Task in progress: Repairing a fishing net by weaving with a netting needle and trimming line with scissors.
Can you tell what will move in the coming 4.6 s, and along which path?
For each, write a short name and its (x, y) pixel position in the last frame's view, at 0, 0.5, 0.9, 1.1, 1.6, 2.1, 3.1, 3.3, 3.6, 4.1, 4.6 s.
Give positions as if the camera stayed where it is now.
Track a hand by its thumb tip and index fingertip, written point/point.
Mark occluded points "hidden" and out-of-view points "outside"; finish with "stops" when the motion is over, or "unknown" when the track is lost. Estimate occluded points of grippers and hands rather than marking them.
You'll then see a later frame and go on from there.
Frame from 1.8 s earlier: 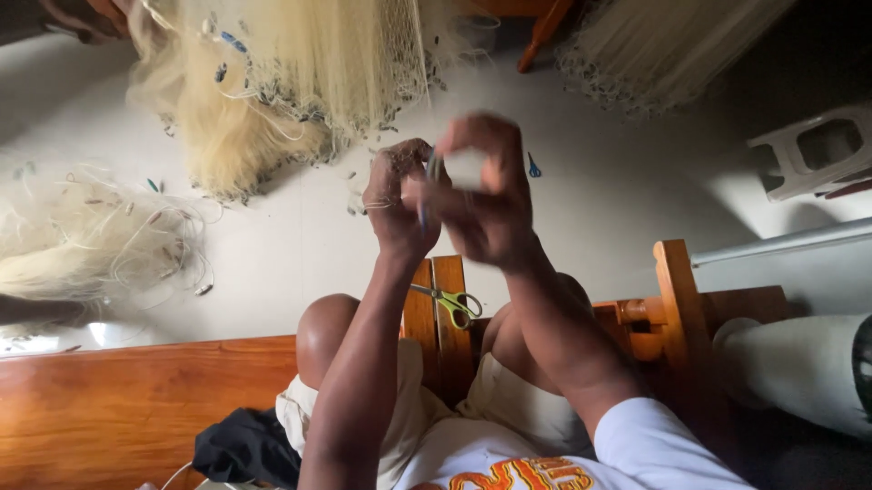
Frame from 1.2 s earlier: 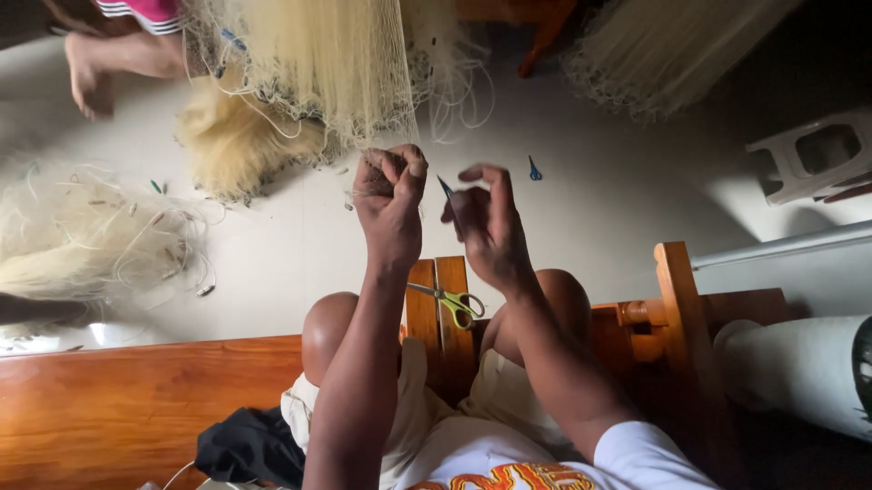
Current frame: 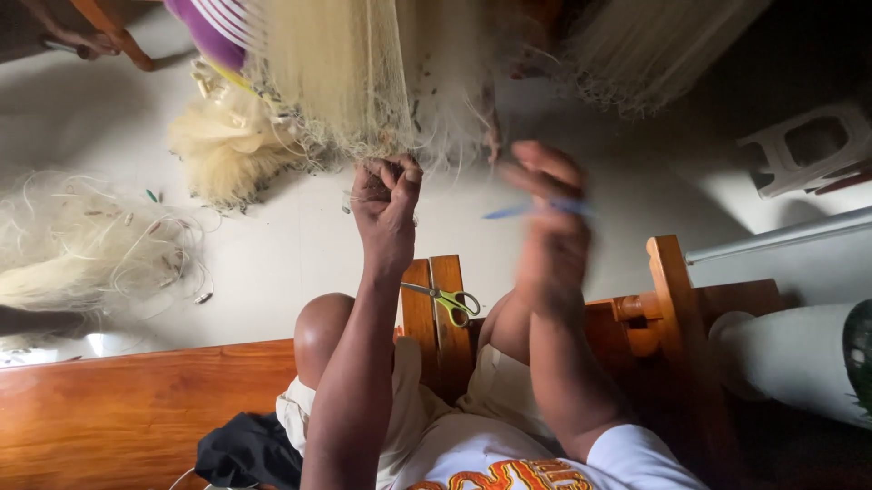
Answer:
blue netting needle: (541, 208) (494, 270) (468, 279) (492, 278) (491, 313) (482, 304) (525, 317) (528, 345) (518, 358) (525, 306) (458, 345)
pale nylon fishing net with sinkers: (347, 79) (370, 83) (358, 87) (340, 88) (321, 91) (294, 87) (393, 90) (397, 91) (393, 82) (344, 76) (288, 76)
left hand: (414, 168)/(397, 186) (426, 170)/(402, 190) (441, 200)/(417, 216) (416, 208)/(395, 225) (378, 177)/(359, 201) (361, 164)/(344, 183) (372, 203)/(368, 218) (373, 203)/(372, 213) (392, 200)/(396, 188) (333, 167)/(361, 173) (377, 162)/(339, 175)
right hand: (558, 217)/(521, 182) (480, 269)/(470, 282) (451, 281)/(453, 304) (474, 280)/(477, 308) (469, 315)/(472, 347) (461, 304)/(462, 338) (504, 318)/(499, 340) (500, 348)/(484, 343) (494, 359)/(474, 348) (501, 303)/(479, 288) (440, 344)/(418, 318)

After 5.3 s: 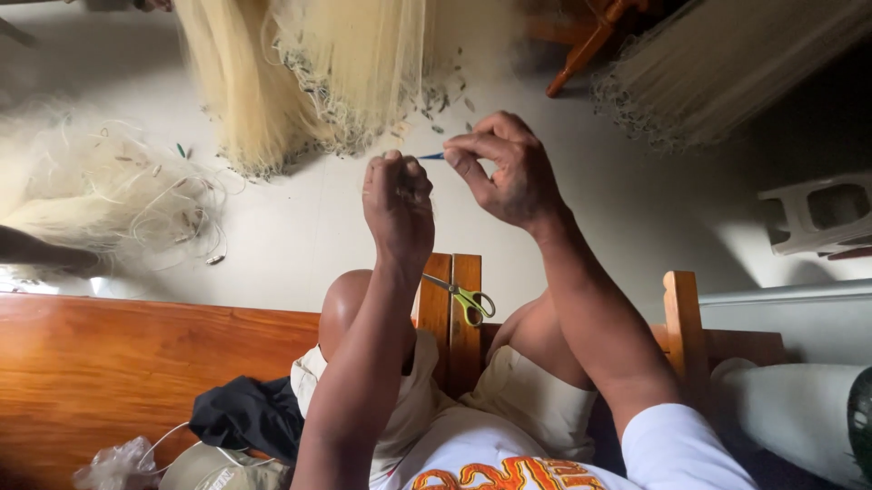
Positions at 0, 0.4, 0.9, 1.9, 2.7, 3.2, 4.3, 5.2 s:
blue netting needle: (452, 155) (463, 176) (461, 172) (527, 98) (539, 333) (616, 313) (463, 148) (428, 165)
pale nylon fishing net with sinkers: (371, 68) (397, 72) (409, 66) (356, 67) (367, 88) (413, 86) (409, 72) (379, 75)
left hand: (396, 151)/(390, 175) (403, 164)/(396, 184) (411, 160)/(405, 180) (377, 122)/(378, 147) (412, 163)/(384, 190) (404, 175)/(386, 195) (406, 142)/(403, 159) (408, 155)/(406, 178)
right hand: (453, 152)/(448, 152) (463, 168)/(462, 174) (459, 163)/(458, 172) (516, 123)/(520, 82) (514, 328)/(497, 341) (575, 326)/(560, 324) (467, 142)/(465, 144) (423, 172)/(416, 134)

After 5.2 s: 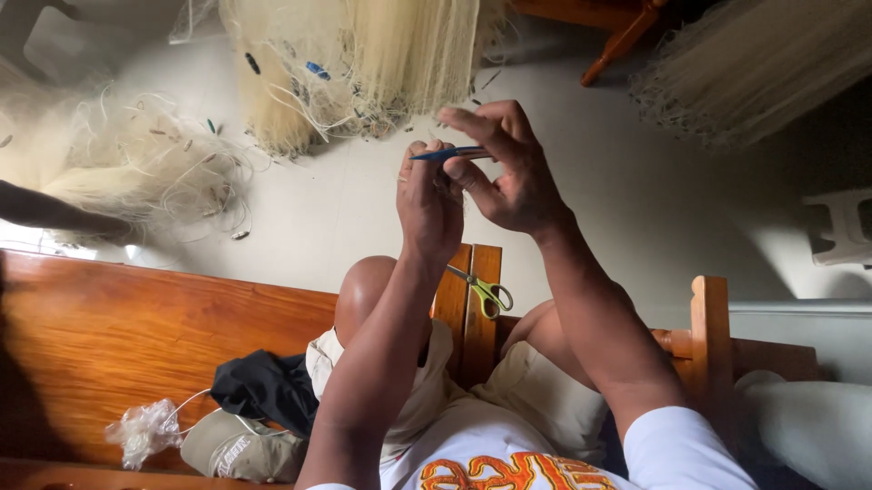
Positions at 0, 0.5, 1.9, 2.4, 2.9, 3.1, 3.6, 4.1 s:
blue netting needle: (454, 154) (676, 163) (618, 156) (511, 160) (504, 172) (489, 181) (656, 239) (589, 283)
pale nylon fishing net with sinkers: (409, 57) (433, 54) (430, 57) (426, 67) (445, 63) (451, 62) (471, 56) (487, 43)
left hand: (434, 143)/(430, 166) (434, 150)/(432, 169) (423, 153)/(436, 160) (441, 169)/(451, 179) (436, 152)/(458, 181) (433, 142)/(465, 172) (479, 144)/(478, 157) (526, 156)/(503, 152)
right hand: (448, 161)/(443, 121) (667, 174)/(665, 149) (612, 172)/(606, 129) (511, 152)/(519, 141) (507, 165)/(512, 155) (483, 220)/(482, 163) (629, 238)/(602, 230) (570, 280)/(560, 272)

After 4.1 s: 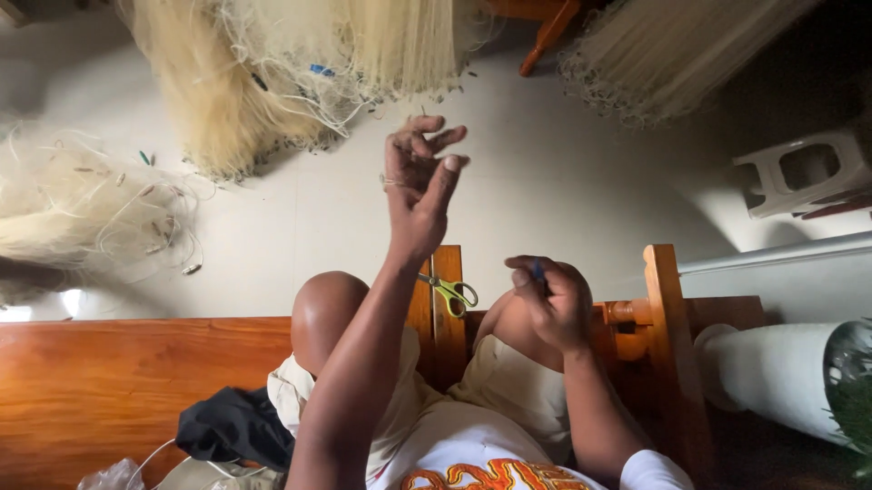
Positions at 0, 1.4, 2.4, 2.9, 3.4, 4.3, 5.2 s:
blue netting needle: (537, 271) (485, 152) (537, 188) (538, 144) (541, 72) (622, 248) (509, 106)
pale nylon fishing net with sinkers: (395, 48) (362, 74) (401, 70) (386, 76) (357, 93) (359, 74) (376, 57)
left hand: (453, 156)/(431, 155) (438, 163)/(452, 180) (462, 169)/(439, 171) (466, 174)/(442, 177) (462, 186)/(439, 193) (412, 152)/(414, 145) (391, 114)/(394, 126)
right hand: (518, 271)/(509, 264) (491, 146)/(490, 141) (525, 209)/(539, 207) unknown

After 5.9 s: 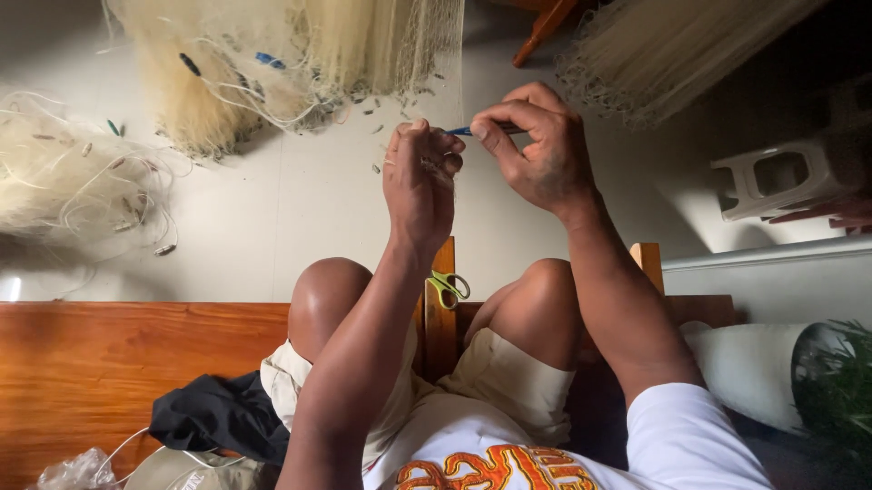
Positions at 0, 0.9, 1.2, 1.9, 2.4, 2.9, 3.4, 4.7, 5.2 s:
blue netting needle: (480, 131) (446, 130) (609, 49) (606, 173) (629, 346) (553, 363) (547, 185) (470, 148) (467, 169)
pale nylon fishing net with sinkers: (381, 49) (374, 47) (376, 46) (421, 51) (411, 73) (374, 75) (348, 66) (407, 67) (404, 67)
left hand: (418, 123)/(425, 137) (440, 124)/(439, 141) (436, 115)/(437, 134) (452, 142)/(448, 150) (460, 167)/(446, 180) (458, 158)/(438, 179) (420, 142)/(423, 163) (432, 132)/(435, 160) (449, 141)/(456, 169)
right hand: (476, 123)/(478, 122) (451, 136)/(437, 110) (599, 36)/(581, 56) (600, 171)/(587, 168) (582, 331)/(569, 328) (550, 370)/(509, 359) (573, 174)/(534, 153) (463, 170)/(487, 130) (453, 205)/(466, 146)

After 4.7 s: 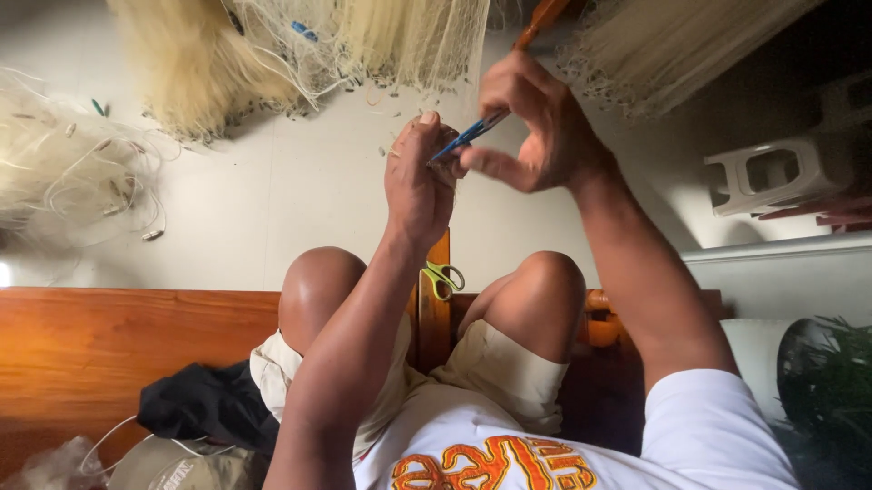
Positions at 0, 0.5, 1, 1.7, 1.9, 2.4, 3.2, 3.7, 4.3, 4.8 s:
blue netting needle: (470, 135) (467, 157) (677, 225) (506, 316) (550, 341) (596, 294) (469, 166) (428, 156) (412, 149) (415, 150)
green-handled scissors: (435, 275) (435, 275) (435, 275) (435, 275) (435, 275) (435, 275) (435, 275) (433, 264) (544, 137) (512, 136)
pale nylon fishing net with sinkers: (406, 48) (403, 48) (367, 48) (379, 41) (384, 45) (431, 21) (442, 8) outside outside (389, 12)
left hand: (431, 118)/(434, 147) (448, 128)/(455, 157) (444, 126)/(457, 143) (455, 126)/(427, 145) (463, 121)/(438, 148) (508, 146)/(460, 143) (463, 137)/(477, 143) (420, 119)/(432, 129) (403, 109)/(425, 117) (401, 109)/(419, 121)
right hand: (462, 158)/(488, 117) (452, 194)/(466, 133) (668, 235)/(651, 231) (484, 314)/(468, 300) (503, 329)/(483, 325) (556, 269)/(564, 244) (503, 195)/(532, 159) (444, 286)/(444, 271) (513, 166)/(558, 118) (507, 146)/(518, 107)

